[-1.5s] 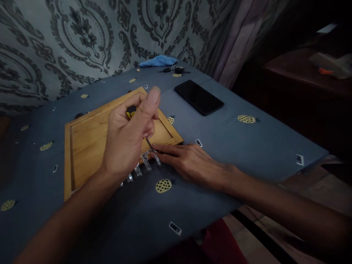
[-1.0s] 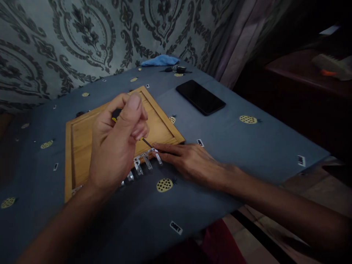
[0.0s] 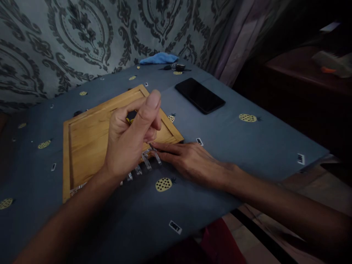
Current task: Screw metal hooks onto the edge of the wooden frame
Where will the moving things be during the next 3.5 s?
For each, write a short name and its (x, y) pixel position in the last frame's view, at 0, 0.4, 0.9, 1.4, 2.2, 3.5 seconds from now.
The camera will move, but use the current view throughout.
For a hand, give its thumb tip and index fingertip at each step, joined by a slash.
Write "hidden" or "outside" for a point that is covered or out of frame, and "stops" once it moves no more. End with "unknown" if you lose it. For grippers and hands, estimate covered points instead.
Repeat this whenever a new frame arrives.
yellow and black screwdriver: (136, 123) (137, 120) (136, 121) (115, 125) (111, 131) (111, 131)
left hand: (167, 87)/(157, 130) (169, 77)/(156, 128) (160, 79)/(154, 124) (96, 76)/(107, 104) (121, 135)/(119, 123) (160, 162)/(150, 135)
right hand: (170, 158)/(150, 153) (170, 158)/(150, 153) (171, 158)/(149, 152) (170, 156)/(152, 155) (169, 155)/(153, 155) (171, 159)/(157, 156)

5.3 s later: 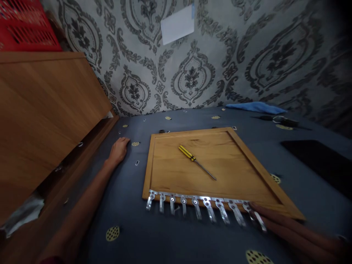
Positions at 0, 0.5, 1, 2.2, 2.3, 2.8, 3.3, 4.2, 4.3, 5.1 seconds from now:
left hand: (133, 145)/(132, 140) (131, 145)/(129, 140) (131, 139)/(126, 143) (228, 191)/(224, 194) (236, 189)/(233, 188) (256, 236)/(263, 204) (256, 228)/(260, 192) (256, 229)/(261, 201) stops

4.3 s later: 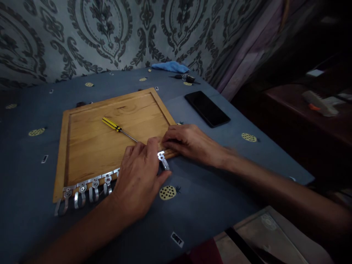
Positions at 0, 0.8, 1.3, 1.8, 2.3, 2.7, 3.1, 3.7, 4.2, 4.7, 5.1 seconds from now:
left hand: (164, 169)/(164, 145) (164, 168)/(164, 147) (163, 168)/(162, 144) (164, 168)/(163, 143) (164, 167)/(164, 143) (163, 167)/(163, 144) (164, 166)/(164, 144) (164, 168)/(164, 146) (165, 170)/(162, 143) (166, 170)/(156, 129) (165, 170)/(159, 129)
right hand: (165, 143)/(163, 147) (163, 149)/(163, 150) (159, 147)/(157, 149) (158, 149)/(157, 152) (159, 149)/(159, 151) (159, 148)/(160, 150) (160, 146)/(162, 148) (168, 144)/(167, 147) (165, 157)/(164, 155) (163, 156)/(160, 157) (160, 158)/(160, 159)

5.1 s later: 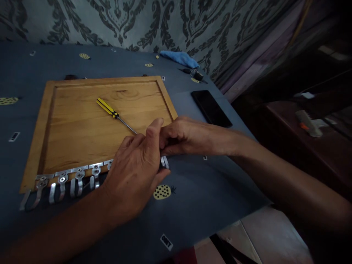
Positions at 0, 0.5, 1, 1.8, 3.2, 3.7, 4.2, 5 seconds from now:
yellow and black screwdriver: (115, 114) (115, 114) (115, 114) (115, 114) (113, 111) (116, 115) (147, 128) (167, 134)
left hand: (162, 167)/(167, 120) (161, 167)/(167, 121) (160, 167)/(163, 123) (159, 169)/(165, 154) (110, 111)/(116, 109) (109, 117)/(105, 116) (151, 120)/(144, 110) (178, 138)/(177, 128)
right hand: (160, 154)/(160, 155) (159, 154)/(162, 154) (184, 169)/(167, 157) (177, 168)/(160, 161) stops

